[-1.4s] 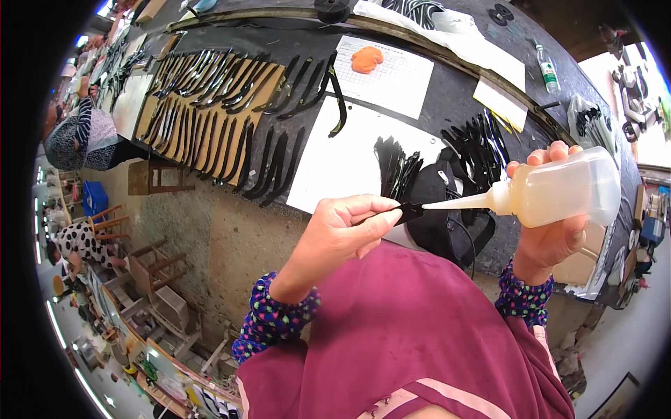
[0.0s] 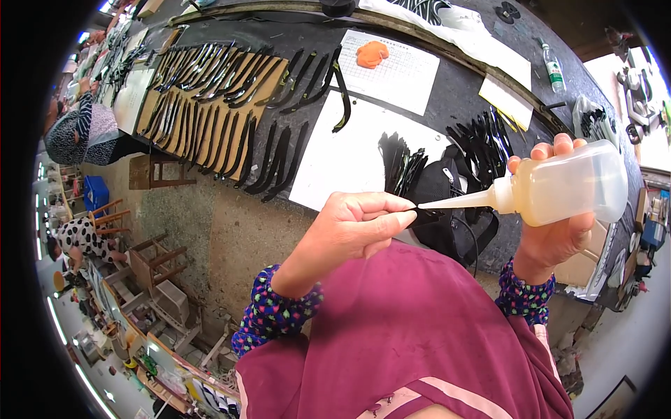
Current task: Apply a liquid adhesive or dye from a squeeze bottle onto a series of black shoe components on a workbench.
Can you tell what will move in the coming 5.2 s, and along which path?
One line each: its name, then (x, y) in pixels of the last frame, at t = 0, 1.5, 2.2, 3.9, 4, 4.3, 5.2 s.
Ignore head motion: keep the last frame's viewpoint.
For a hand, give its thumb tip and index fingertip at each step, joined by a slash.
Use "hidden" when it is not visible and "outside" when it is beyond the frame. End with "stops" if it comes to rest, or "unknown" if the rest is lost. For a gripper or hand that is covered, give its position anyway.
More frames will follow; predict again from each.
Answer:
translucent squeeze bottle: (562, 188) (557, 192) (553, 180) (578, 235) (579, 236) (576, 251) (581, 252)
curved black shoe strip: (398, 212) (305, 183) (304, 170) (308, 166) stops
small bundle of black shoe strips: (401, 172) (401, 172) (401, 172) (416, 184) (416, 184) (419, 192) (397, 175)
left hand: (404, 217)/(412, 215) (310, 168)/(316, 175) (330, 139)/(322, 134) (395, 213)/(378, 194) (393, 211)/(377, 194) (396, 215)/(391, 202) (392, 183)/(367, 177)
right hand: (591, 226)/(569, 136) (583, 217)/(568, 157) (577, 194)/(562, 155) (595, 250)/(583, 215) (595, 250)/(583, 217) (592, 262)/(581, 235) (596, 260)/(585, 235)

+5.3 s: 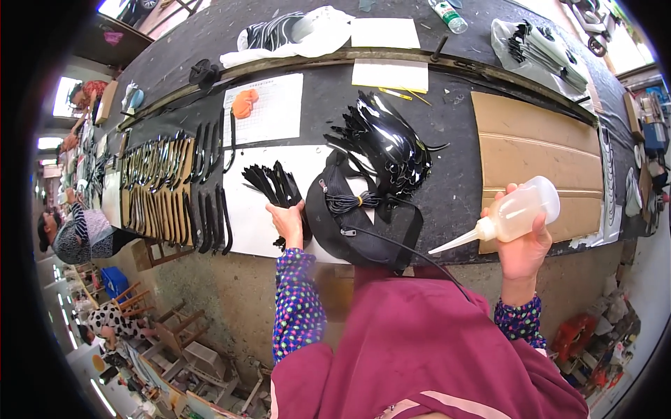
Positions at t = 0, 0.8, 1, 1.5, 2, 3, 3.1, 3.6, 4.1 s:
translucent squeeze bottle: (520, 211) (485, 201) (475, 199) (459, 190) (401, 191) (478, 245) (493, 239) (567, 263) (592, 259)
small bundle of black shoe strips: (282, 195) (284, 202) (297, 196) stops
black waist bag: (351, 218) (351, 218) (351, 218) (351, 218) (351, 218) (347, 201) (347, 198) (461, 206) (540, 189)
left hand: (300, 203)/(277, 208) (308, 220)/(285, 214) (294, 205)/(281, 206) (289, 193)/(282, 193) (304, 206)/(294, 201) (339, 225)/(339, 214) (344, 225)/(341, 214) (455, 238)/(455, 226) (544, 219)/(548, 216)

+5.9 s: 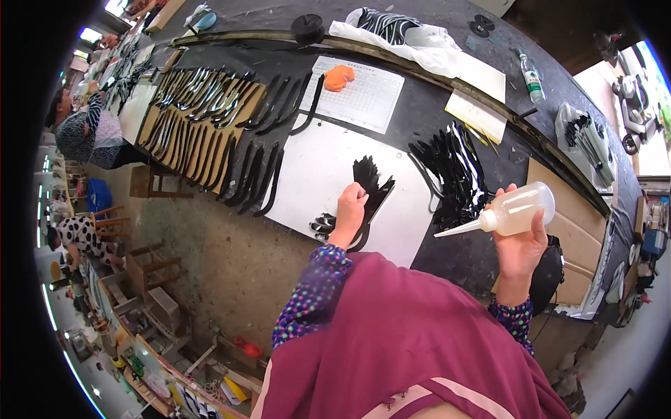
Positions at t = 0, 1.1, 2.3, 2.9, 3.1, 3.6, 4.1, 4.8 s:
translucent squeeze bottle: (518, 209) (378, 198) (594, 258) (597, 274) (596, 277) (594, 275) (595, 276) (597, 282)
curved black shoe strip: hidden (343, 180) (458, 285) (465, 294) (466, 294) (467, 292) (468, 294) (474, 298)
left hand: (366, 196)/(360, 195) (348, 179)/(350, 178) (455, 292)/(458, 287) (459, 302)/(460, 294) (460, 301)/(461, 295) (460, 300)/(461, 292) (461, 302)/(465, 293) (464, 305)/(469, 294)
right hand: (543, 212)/(526, 186) (387, 191)/(371, 184) (612, 300)/(608, 211) (605, 323)/(614, 234) (603, 328)/(615, 239) (604, 320)/(613, 235) (602, 321)/(613, 239) (602, 316)/(617, 245)

